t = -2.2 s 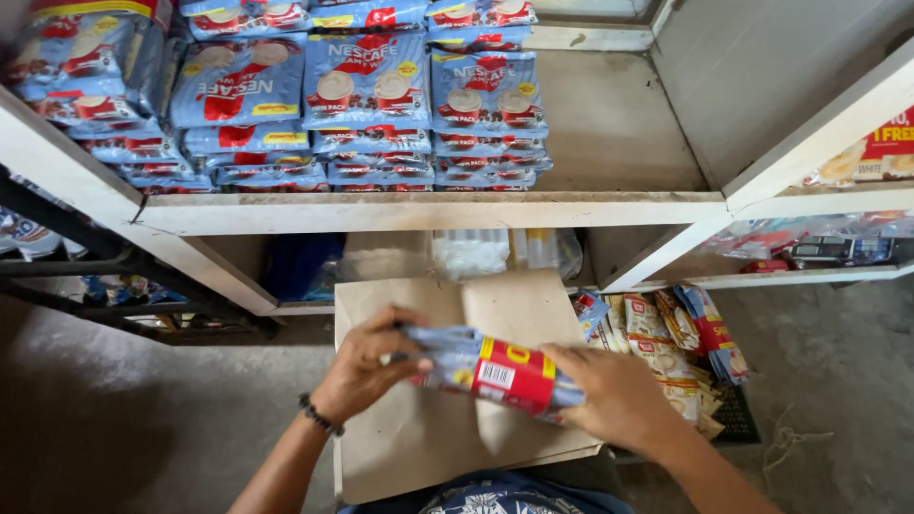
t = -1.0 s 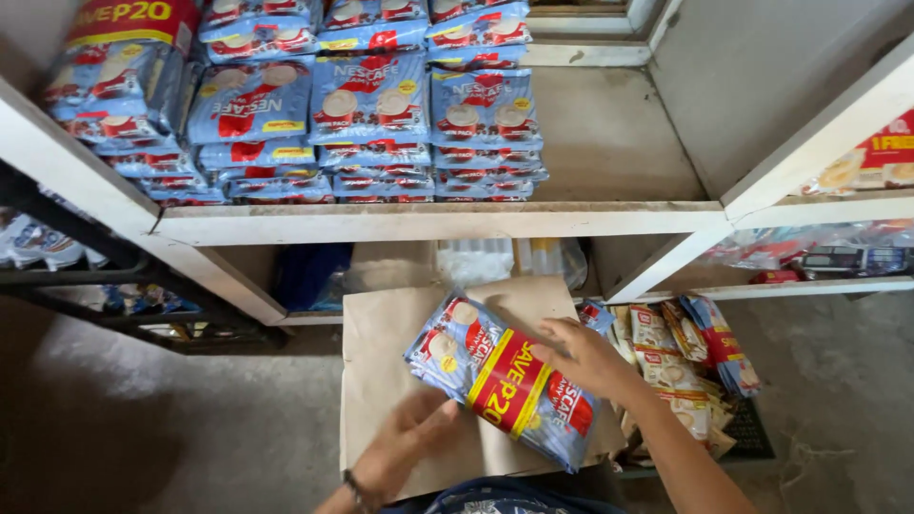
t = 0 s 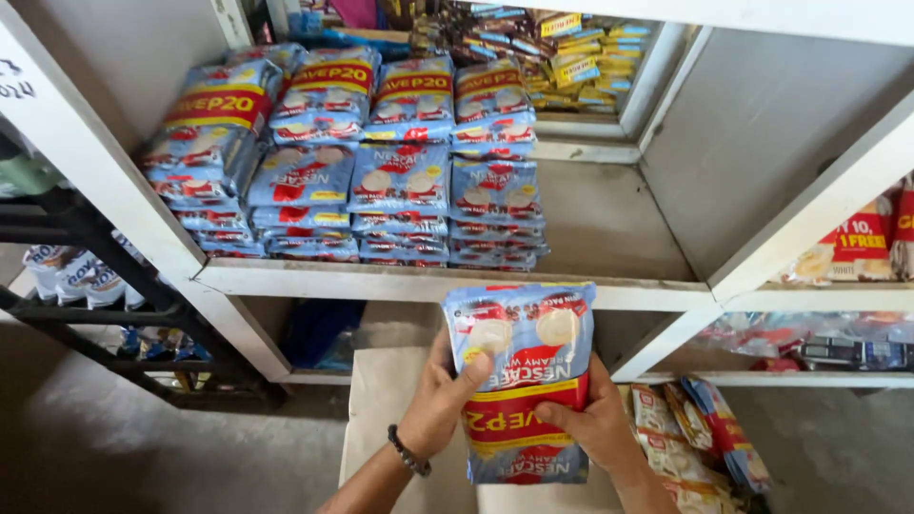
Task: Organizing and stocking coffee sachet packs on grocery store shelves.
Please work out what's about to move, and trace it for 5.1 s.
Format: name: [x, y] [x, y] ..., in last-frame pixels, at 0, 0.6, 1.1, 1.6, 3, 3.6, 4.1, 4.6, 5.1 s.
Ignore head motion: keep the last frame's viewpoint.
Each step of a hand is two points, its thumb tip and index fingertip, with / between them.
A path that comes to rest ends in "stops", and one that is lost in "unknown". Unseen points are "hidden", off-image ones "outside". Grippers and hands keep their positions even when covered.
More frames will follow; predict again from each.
blue Nescafe sachet bundle with red promo band: [523, 400] [530, 398] [552, 407] [550, 417] [590, 443] [593, 437] [572, 459] [554, 475] [548, 468]
left hand: [485, 363]/[481, 324] [506, 368]/[503, 322] [510, 343]/[525, 326] [529, 334]/[526, 337] [551, 489]/[542, 425] [532, 476]/[533, 437] [508, 483]/[516, 459] [498, 488]/[505, 455] [503, 465]/[507, 450]
right hand: [540, 413]/[553, 358] [545, 419]/[554, 392] [611, 370]/[574, 341] [602, 377]/[594, 357] [633, 371]/[632, 368] [651, 395]/[636, 350] [619, 381]/[617, 374] [580, 455]/[559, 419] [570, 425]/[567, 401]

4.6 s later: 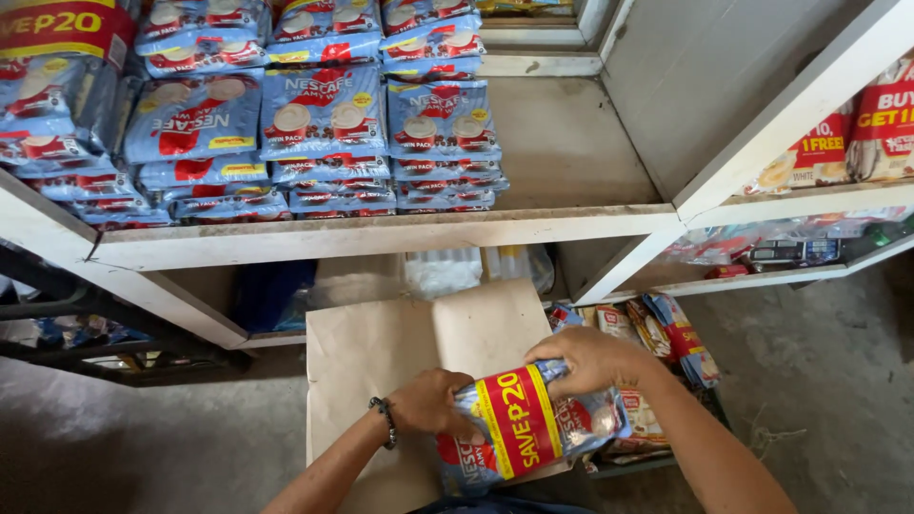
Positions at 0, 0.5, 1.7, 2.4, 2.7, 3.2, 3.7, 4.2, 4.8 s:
blue Nescafe sachet bundle with red promo band: [526, 421] [520, 415] [517, 396] [512, 391] [517, 387] [521, 381] [514, 368] [509, 381] [507, 411]
left hand: [471, 443]/[475, 407] [474, 420]/[478, 402] [454, 378]/[442, 358] [467, 394]/[447, 366] [453, 378]/[453, 369] [444, 363]/[452, 363] [439, 382]/[442, 354] [447, 417]/[441, 369] [454, 393]/[479, 309]
right hand: [551, 398]/[528, 364] [539, 370]/[535, 346] [540, 362]/[542, 365] [546, 355]/[554, 340] [579, 361]/[580, 342] [604, 353]/[591, 360] [602, 368]/[597, 338] [598, 349]/[577, 357] [554, 432]/[519, 334]

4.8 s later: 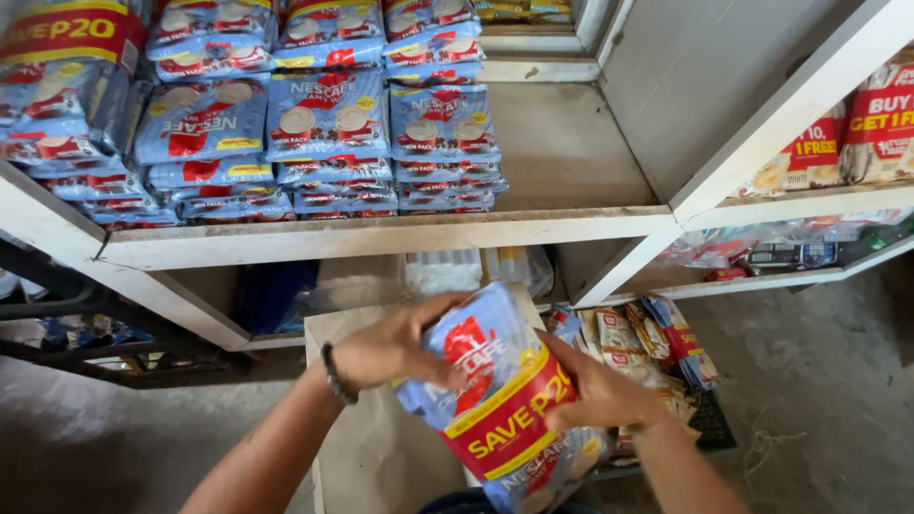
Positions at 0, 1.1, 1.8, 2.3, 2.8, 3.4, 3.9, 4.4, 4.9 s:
blue Nescafe sachet bundle with red promo band: [508, 407] [536, 308] [545, 314] [535, 316] [529, 315] [512, 331] [512, 320] [515, 322] [490, 308]
left hand: [458, 387]/[483, 308] [498, 351]/[480, 308] [514, 377]/[492, 320] [503, 367]/[481, 308] [481, 322]/[471, 276] [507, 341]/[485, 299] [507, 358]/[489, 324] [516, 367]/[486, 318] [476, 335]/[463, 310]
right hand: [554, 427]/[521, 335] [556, 335]/[572, 289] [583, 312]/[574, 300] [541, 355]/[558, 319] [535, 374]/[559, 312] [529, 383]/[568, 309] [538, 368]/[565, 301] [560, 340]/[562, 304] [555, 351]/[542, 287]

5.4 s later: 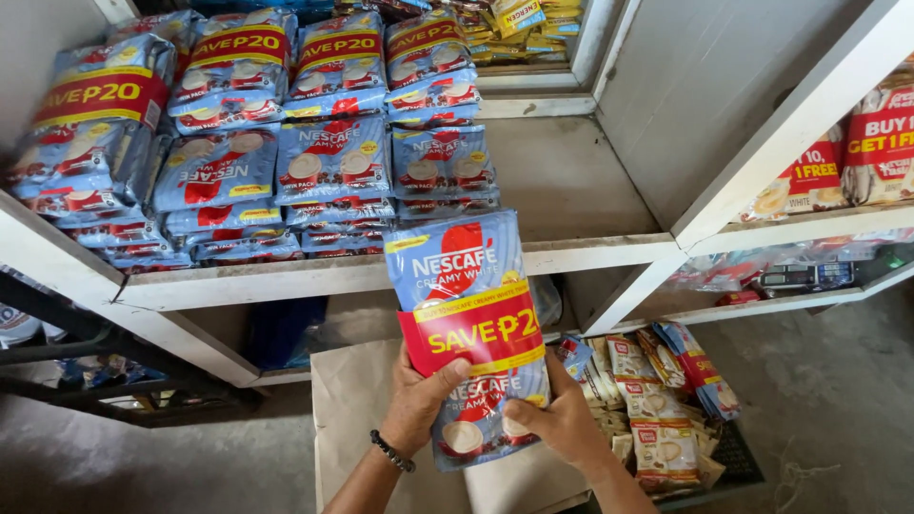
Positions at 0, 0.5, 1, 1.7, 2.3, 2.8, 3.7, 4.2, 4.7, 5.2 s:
blue Nescafe sachet bundle with red promo band: [471, 336] [468, 332] [481, 336] [474, 332] [395, 303] [281, 100] [207, 95] [215, 101] [229, 100] [223, 103]
left hand: [463, 369]/[448, 337] [450, 358]/[440, 331] [457, 363]/[443, 324] [449, 364]/[426, 316] [346, 339]/[329, 313] [180, 236]/[166, 198] [226, 195]/[163, 137] [222, 196]/[162, 142] [207, 189]/[162, 142] [299, 277]/[241, 208]
right hand: [504, 410]/[514, 355] [521, 386]/[508, 346] [511, 387]/[524, 322] [492, 385]/[497, 341] [426, 342]/[419, 298] [277, 96]/[299, 103] [193, 74]/[201, 34] [109, 36]/[144, 26] [154, 64]/[158, 31] [202, 44]/[209, 13]

